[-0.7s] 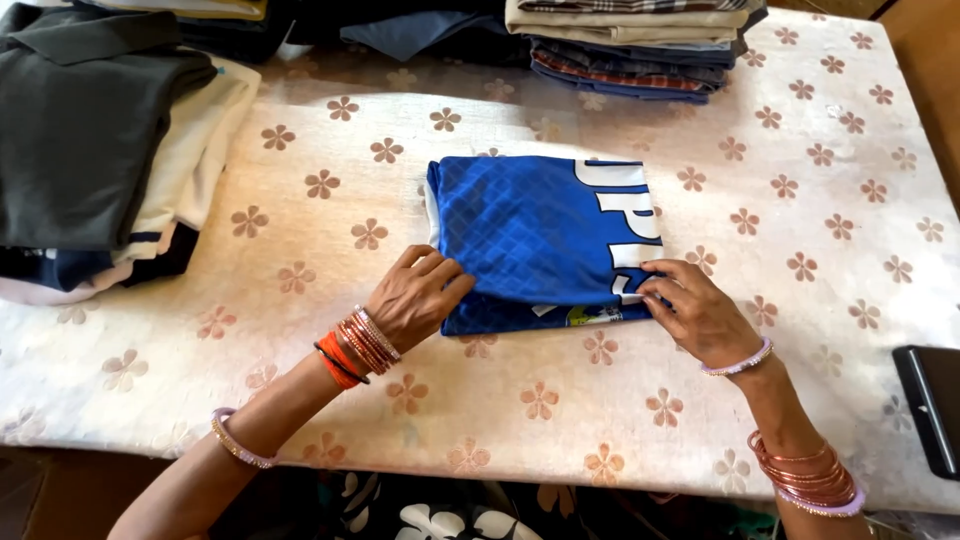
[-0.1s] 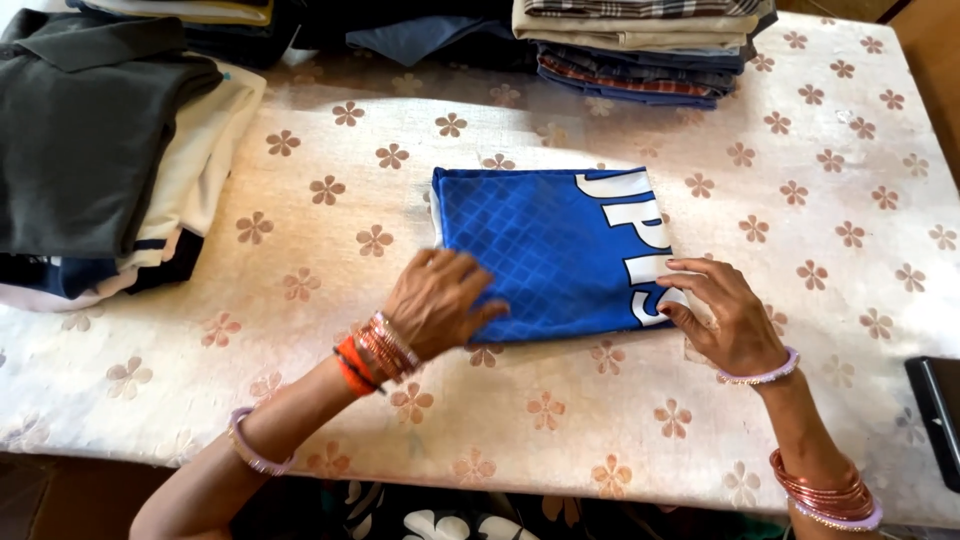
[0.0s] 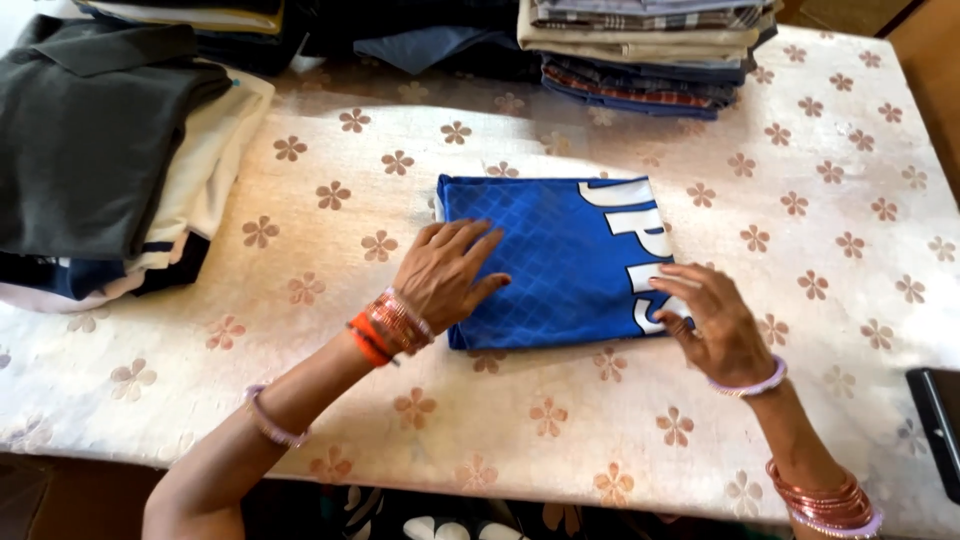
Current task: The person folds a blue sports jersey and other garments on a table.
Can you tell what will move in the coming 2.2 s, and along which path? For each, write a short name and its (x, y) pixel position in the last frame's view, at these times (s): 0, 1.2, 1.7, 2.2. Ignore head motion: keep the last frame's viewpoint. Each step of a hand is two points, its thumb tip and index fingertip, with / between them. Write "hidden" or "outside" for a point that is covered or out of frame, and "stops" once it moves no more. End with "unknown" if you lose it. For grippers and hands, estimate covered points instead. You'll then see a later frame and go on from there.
left hand: (512, 283)/(495, 246) (530, 287)/(529, 225) (494, 237)/(485, 189) (497, 237)/(489, 189)
right hand: (654, 322)/(653, 284) (555, 276)/(561, 215) (629, 220)/(645, 177) (646, 341)/(650, 286)

